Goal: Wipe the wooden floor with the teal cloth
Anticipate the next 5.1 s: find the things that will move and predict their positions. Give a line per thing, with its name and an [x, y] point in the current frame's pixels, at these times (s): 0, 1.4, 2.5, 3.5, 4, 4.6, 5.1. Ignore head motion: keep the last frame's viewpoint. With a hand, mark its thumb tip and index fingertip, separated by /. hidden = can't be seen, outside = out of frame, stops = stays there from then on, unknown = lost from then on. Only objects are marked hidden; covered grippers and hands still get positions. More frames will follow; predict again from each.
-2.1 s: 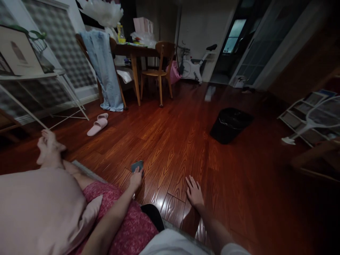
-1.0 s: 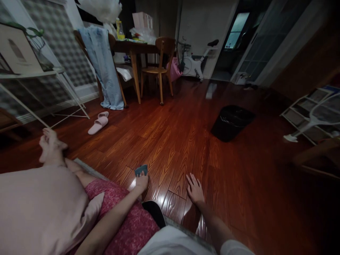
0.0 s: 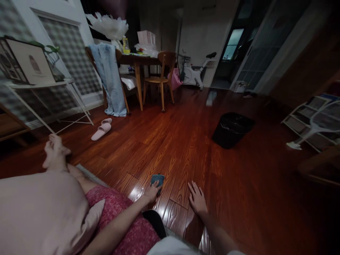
teal cloth: [157, 183] [156, 181] [139, 176] [152, 185] [143, 176] [166, 190] [165, 189]
left hand: [154, 194]/[161, 185] [152, 192]/[160, 182] [141, 184]/[144, 177] [153, 199]/[156, 187] [144, 185]/[148, 177] [159, 208]/[167, 189] [150, 201]/[156, 187]
right hand: [192, 194]/[188, 183] [192, 194]/[188, 183] [192, 195]/[188, 183] [192, 194]/[188, 183] [192, 194]/[188, 183] [192, 194]/[188, 182] [168, 190]/[168, 180]

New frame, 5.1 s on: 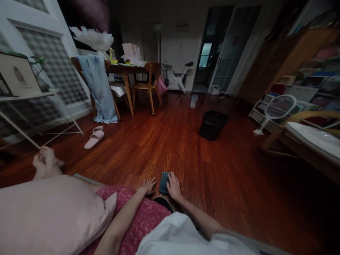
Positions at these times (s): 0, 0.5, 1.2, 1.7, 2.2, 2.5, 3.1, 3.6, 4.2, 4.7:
teal cloth: [165, 183] [174, 183] [181, 182] [177, 174] [175, 192] [175, 176] [179, 186] [177, 186] [180, 174] [181, 187]
right hand: [168, 182]/[168, 174] [167, 195]/[168, 182] [179, 195]/[175, 182] [171, 181]/[170, 173] [170, 202]/[168, 192] [168, 183]/[168, 175] [174, 195]/[172, 186] [173, 195]/[170, 186] [173, 180]/[173, 173] [175, 197]/[173, 187]

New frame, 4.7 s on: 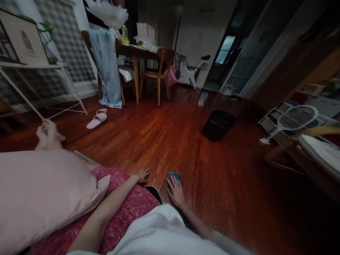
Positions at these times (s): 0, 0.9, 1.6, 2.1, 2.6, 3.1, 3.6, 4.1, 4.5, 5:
teal cloth: [174, 180] [170, 173] [172, 181] [170, 169] [192, 177] [171, 175] [194, 174] [169, 180] [198, 175] [168, 180]
right hand: [167, 188]/[167, 178] [163, 182]/[163, 173] [165, 189]/[164, 179] [163, 177]/[163, 169] [184, 182]/[185, 174] [166, 183]/[165, 174] [184, 176]/[187, 170] [165, 190]/[162, 181] [188, 176]/[191, 171] [164, 191]/[161, 182]

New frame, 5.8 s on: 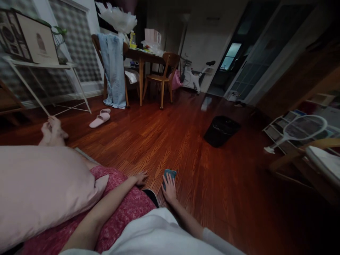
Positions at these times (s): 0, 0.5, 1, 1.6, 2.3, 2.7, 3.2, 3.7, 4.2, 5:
teal cloth: [169, 176] [196, 183] [170, 179] [196, 181] [195, 185] [184, 175] [188, 186] [182, 181] [200, 185] [184, 187]
right hand: [163, 184]/[163, 175] [188, 188]/[188, 180] [164, 187]/[164, 178] [185, 182]/[189, 177] [188, 193]/[187, 185] [174, 178]/[177, 171] [182, 195]/[181, 186] [174, 186]/[176, 179] [191, 189]/[192, 181] [179, 197]/[178, 187]

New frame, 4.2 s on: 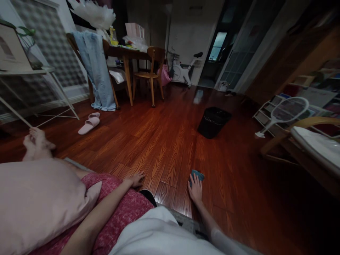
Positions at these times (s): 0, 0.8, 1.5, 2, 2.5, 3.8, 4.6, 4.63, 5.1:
teal cloth: [197, 177] [182, 182] [173, 180] [193, 174] [173, 183] [189, 173] [198, 178] [197, 178] [166, 181]
right hand: [189, 182]/[190, 175] [178, 192]/[176, 182] [168, 189]/[167, 180] [183, 176]/[186, 170] [170, 193]/[167, 184] [178, 175]/[181, 169] [187, 179]/[191, 173] [186, 178]/[190, 172] [162, 193]/[160, 183]

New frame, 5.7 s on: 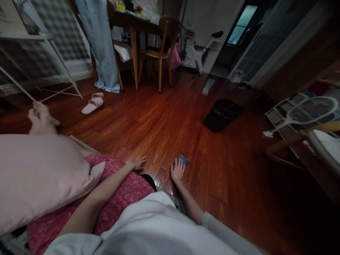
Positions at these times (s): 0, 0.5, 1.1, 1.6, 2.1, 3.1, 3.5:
teal cloth: [182, 162] [173, 169] [170, 162] [186, 164] [167, 165] [168, 167] [185, 160]
right hand: [172, 165]/[176, 159] [167, 177]/[166, 169] [162, 169]/[163, 160] [177, 169]/[178, 162] [160, 173]/[160, 164] [163, 177]/[162, 168] [177, 163]/[179, 158]

